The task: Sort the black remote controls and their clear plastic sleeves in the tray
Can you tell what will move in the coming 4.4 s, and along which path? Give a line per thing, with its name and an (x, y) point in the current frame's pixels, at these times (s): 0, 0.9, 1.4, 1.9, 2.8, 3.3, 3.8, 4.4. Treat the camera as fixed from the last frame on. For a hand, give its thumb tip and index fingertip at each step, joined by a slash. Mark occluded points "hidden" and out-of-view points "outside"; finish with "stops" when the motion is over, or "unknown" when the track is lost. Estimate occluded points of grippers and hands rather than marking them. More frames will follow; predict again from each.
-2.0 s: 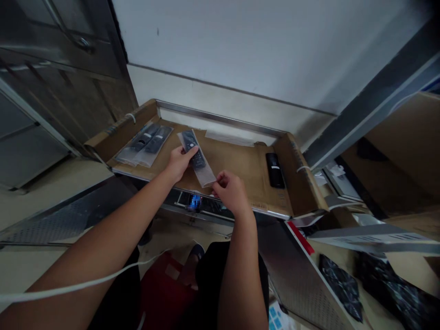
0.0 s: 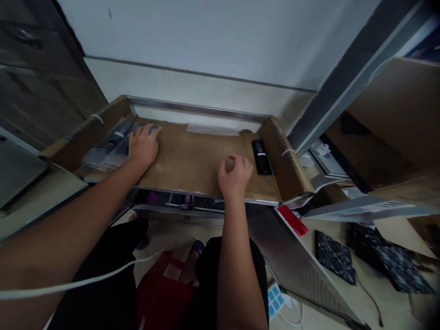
black remote already in a clear sleeve: (146, 136) (141, 143) stops
black remote control: (261, 157) (242, 151) (241, 150) (243, 151) (257, 151) stops
clear plastic sleeve: (213, 128) (213, 128) (216, 131) (212, 140) (179, 176) (182, 169) (180, 167) (182, 165)
left hand: (156, 138)/(160, 131) (189, 141)/(193, 132) (199, 135)/(199, 133) (191, 149)/(193, 147) (179, 147)/(178, 142) (178, 148)/(176, 143) (179, 156)/(176, 150) (187, 193)/(187, 178)
right hand: (228, 162)/(229, 158) (237, 163)/(244, 162) (238, 161)/(243, 160) (239, 162)/(244, 161) (246, 161)/(249, 164) stops

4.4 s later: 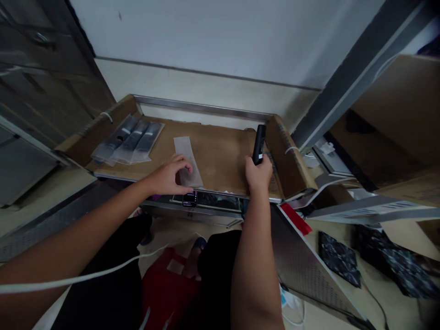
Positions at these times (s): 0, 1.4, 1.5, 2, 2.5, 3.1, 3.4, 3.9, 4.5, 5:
black remote control: (258, 148) (217, 187) (217, 186) (219, 186) (215, 184) (214, 181) (213, 179) (212, 179) (204, 170) (196, 158)
clear plastic sleeve: (187, 160) (187, 145) (187, 145) (194, 147) (190, 145) (191, 144) (195, 142) (191, 143) (188, 143) (187, 139)
left hand: (191, 189)/(191, 174) (197, 162)/(200, 164) (197, 162)/(201, 164) (198, 165)/(204, 165) (194, 164)/(203, 163) (192, 164)/(200, 161) (192, 162)/(194, 159) (194, 164)/(195, 163) (193, 163)/(194, 162) (189, 159)/(192, 158)
right hand: (248, 156)/(252, 161) (207, 187)/(213, 191) (207, 184)/(212, 190) (210, 184)/(211, 183) (207, 180)/(203, 162) (206, 176)/(205, 162) (206, 174)/(205, 160) (204, 173)/(204, 159) (199, 164)/(204, 161) (202, 176)/(200, 161)

